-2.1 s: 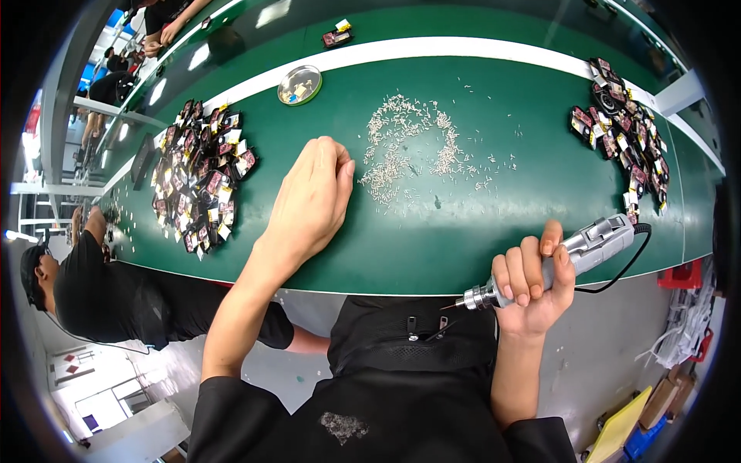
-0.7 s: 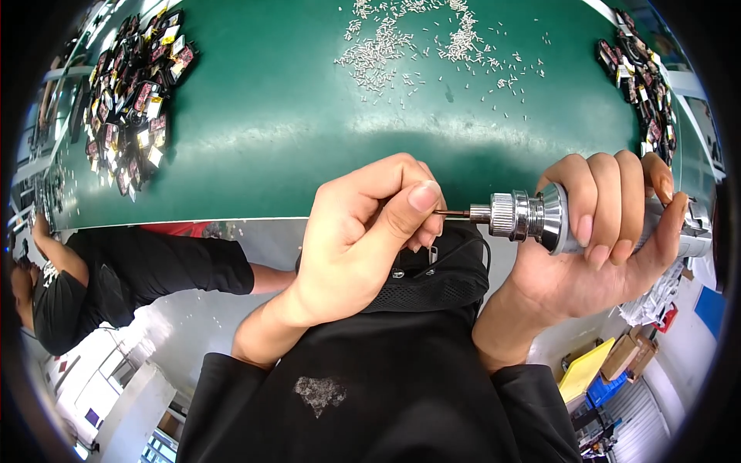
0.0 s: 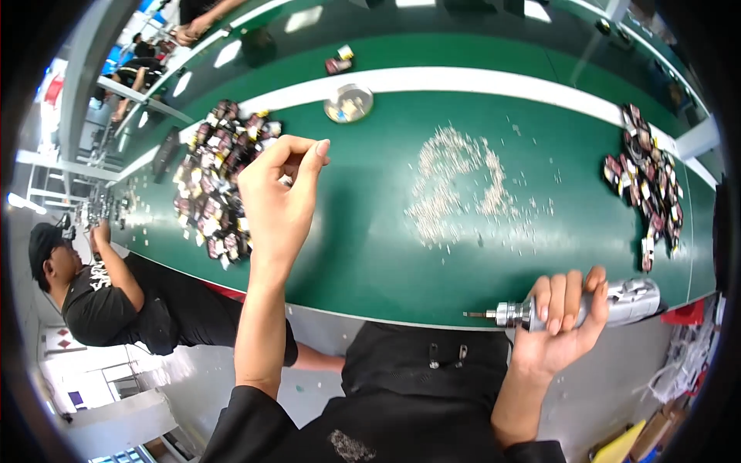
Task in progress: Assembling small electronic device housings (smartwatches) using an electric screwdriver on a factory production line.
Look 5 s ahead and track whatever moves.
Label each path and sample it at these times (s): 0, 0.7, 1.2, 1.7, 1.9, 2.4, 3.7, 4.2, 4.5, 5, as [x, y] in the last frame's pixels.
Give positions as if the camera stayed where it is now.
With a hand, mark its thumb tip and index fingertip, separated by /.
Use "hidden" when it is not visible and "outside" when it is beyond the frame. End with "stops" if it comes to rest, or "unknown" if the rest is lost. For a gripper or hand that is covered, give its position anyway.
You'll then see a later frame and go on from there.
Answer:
silver electric screwdriver: [573, 307] [565, 311] [509, 346] [484, 342] [486, 338] [523, 305] [565, 321] [569, 301] [573, 304] [580, 314]
black watch housing with battery: [339, 63] [321, 78] [420, 295] [436, 301] [438, 301] [439, 306] [377, 293] hidden hidden hidden
left hand: [323, 144]/[324, 148] [327, 91]/[320, 71] [408, 311]/[425, 281] [421, 311]/[432, 291] [419, 321]/[431, 294] [411, 327]/[431, 297] [360, 295]/[377, 267] [298, 184]/[298, 158] [402, 174]/[407, 160] [427, 253]/[423, 263]
right hand: [610, 282]/[594, 284] [572, 290]/[561, 297] [498, 343]/[490, 339] [448, 335]/[448, 328] [453, 333]/[450, 329] [606, 285]/[554, 287] [578, 325]/[564, 299] [583, 286]/[569, 287] [584, 291]/[569, 292] [605, 291]/[591, 294]

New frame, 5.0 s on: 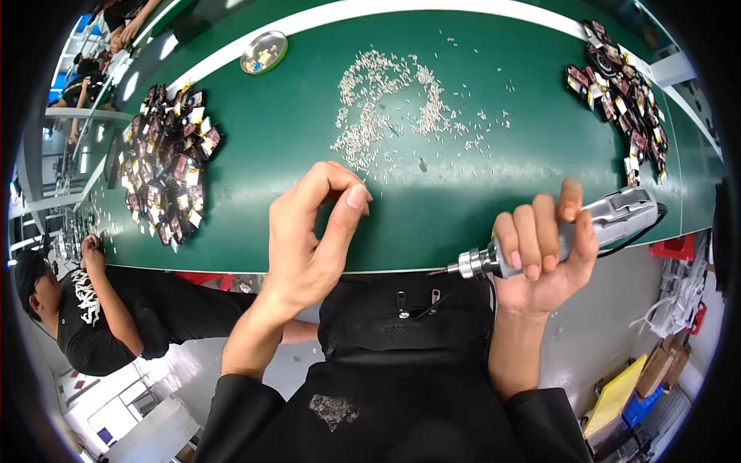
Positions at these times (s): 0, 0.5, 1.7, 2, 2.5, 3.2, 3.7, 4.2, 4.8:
silver electric screwdriver: [562, 241] [548, 269] [614, 254] [642, 280] [636, 297] [627, 296] [613, 282] [608, 270] [654, 238]
black watch housing with battery: hidden hidden [608, 103] [608, 103] [608, 103] [582, 181] [577, 208] [578, 231] [574, 237]
left hand: [355, 184]/[355, 197] [402, 252]/[419, 271] [472, 259]/[466, 269] [556, 147]/[571, 134] [575, 82]/[582, 75] [559, 172]/[582, 171] [564, 202]/[582, 193] [550, 238]/[577, 218] [542, 239]/[568, 221]
right hand: [590, 211]/[572, 215] [643, 244]/[619, 243] [637, 227]/[626, 228] [663, 264]/[655, 264] [652, 283]/[646, 284] [642, 282]/[635, 281] [625, 266]/[615, 269] [606, 264]/[601, 262] [700, 235]/[679, 223]

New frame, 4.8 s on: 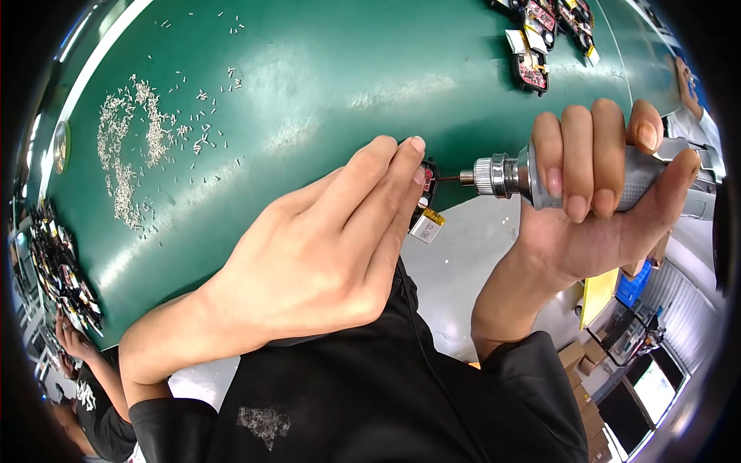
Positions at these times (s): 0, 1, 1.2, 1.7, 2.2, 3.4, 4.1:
silver electric screwdriver: [591, 177] [631, 196] [582, 174] [486, 173] [488, 179] [547, 278] [578, 286]
black watch housing with battery: [425, 191] [436, 214] [187, 223] hidden hidden hidden hidden
left hand: [372, 208]/[404, 172] [370, 240]/[380, 196] [187, 250]/[157, 214] [102, 197]/[88, 178] [98, 149]/[93, 147] [320, 295]/[350, 300] [376, 283]/[371, 287]
right hand: [697, 175]/[653, 152] [665, 209]/[624, 145] [672, 173]/[631, 124] [537, 117]/[497, 129] [547, 129]/[508, 140] [680, 287]/[660, 266] [686, 285]/[667, 278]

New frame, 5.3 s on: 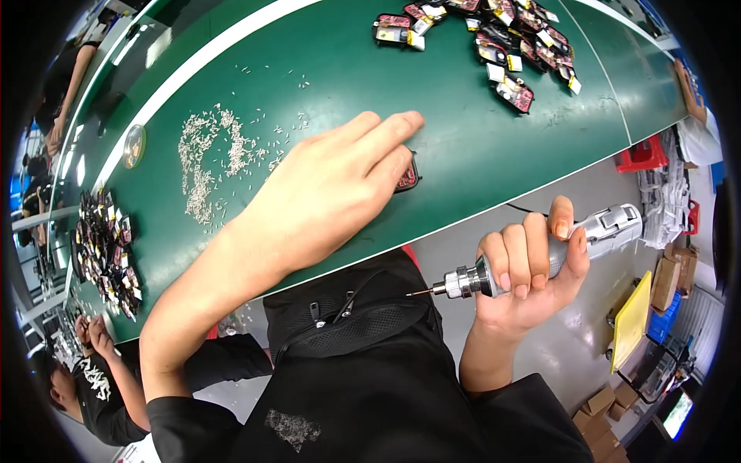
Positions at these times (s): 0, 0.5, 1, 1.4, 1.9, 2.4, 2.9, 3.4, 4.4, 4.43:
silver electric screwdriver: [546, 255] [462, 252] [460, 242] [464, 239] [493, 236] [540, 228] [560, 262] [545, 242] [595, 192] [592, 189]
black watch housing with battery: [405, 172] [394, 182] [404, 204] [401, 210] [416, 187] [393, 159] [401, 139] stops
black watch housing with battery: [515, 95] [515, 95] [515, 95] [515, 95] [515, 95] [515, 95] [514, 99] [494, 135] [478, 202] [476, 202]
left hand: [382, 175]/[401, 155] [367, 204]/[384, 176] [365, 235]/[393, 194] [372, 232]/[392, 194] [393, 202]/[409, 172] [373, 173]/[393, 138] [495, 90]/[521, 94] [476, 132]/[486, 118] [438, 208]/[463, 186] [438, 208]/[462, 187]
right hand: [585, 229]/[567, 232] [452, 231]/[438, 236] [433, 228]/[422, 232] [427, 238]/[418, 240] [472, 223]/[463, 220] [543, 206]/[534, 206] [562, 244]/[553, 245] [539, 226]/[534, 228] [660, 174]/[628, 162] [656, 171]/[624, 160]

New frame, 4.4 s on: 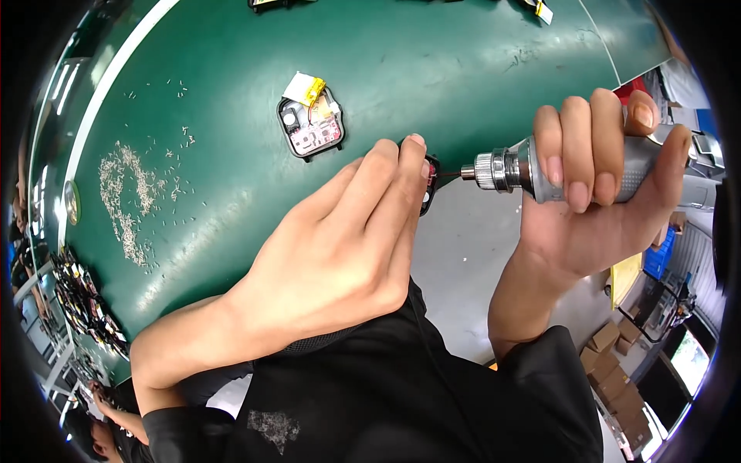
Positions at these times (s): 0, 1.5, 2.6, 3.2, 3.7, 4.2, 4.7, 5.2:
silver electric screwdriver: [596, 169] [566, 192] [538, 241] [478, 244] [426, 251] [427, 246] [485, 249] [440, 242]
black watch housing with battery: [310, 122] [310, 122] [315, 130] [321, 166] [344, 195] [343, 200] [344, 196] [348, 193]
black watch housing with battery: [427, 183] [102, 252] hidden hidden hidden hidden hidden hidden
left hand: [379, 197]/[403, 168] [131, 272]/[105, 254] [281, 149]/[313, 106] [293, 181]/[306, 151] [307, 238]/[315, 193] [304, 239]/[315, 194] [302, 231]/[309, 191] [308, 226]/[309, 196]
right hand: [689, 152]/[653, 135] [602, 153]/[576, 148] [566, 222]/[545, 226] [487, 229]/[466, 237] [381, 236]/[367, 228] [398, 227]/[379, 226] [628, 202]/[554, 212] [413, 211]/[397, 207]

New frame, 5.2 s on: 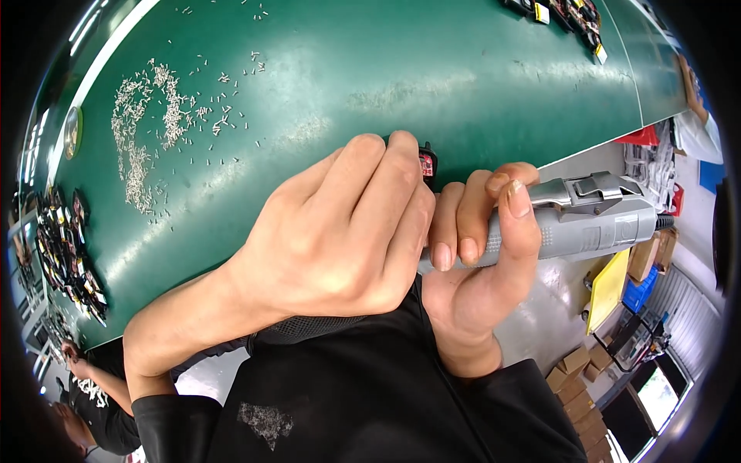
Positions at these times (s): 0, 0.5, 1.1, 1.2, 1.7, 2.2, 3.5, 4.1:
silver electric screwdriver: [533, 225] [534, 222] [577, 240] [597, 219] [582, 165] [566, 161] [586, 191] [579, 199]
left hand: [373, 193]/[396, 159] [372, 186]/[394, 157] [364, 207]/[395, 160] [364, 210]/[395, 162] [369, 199]/[382, 169] [373, 195]/[384, 167] [363, 231]/[391, 166] [370, 224]/[398, 161]
right hand: [516, 192]/[493, 187] [500, 185]/[482, 176] [658, 216]/[630, 201] [706, 225]/[676, 187] [702, 173]/[663, 123] [694, 161]/[644, 111] [704, 187]/[676, 157] [687, 184]/[663, 163]

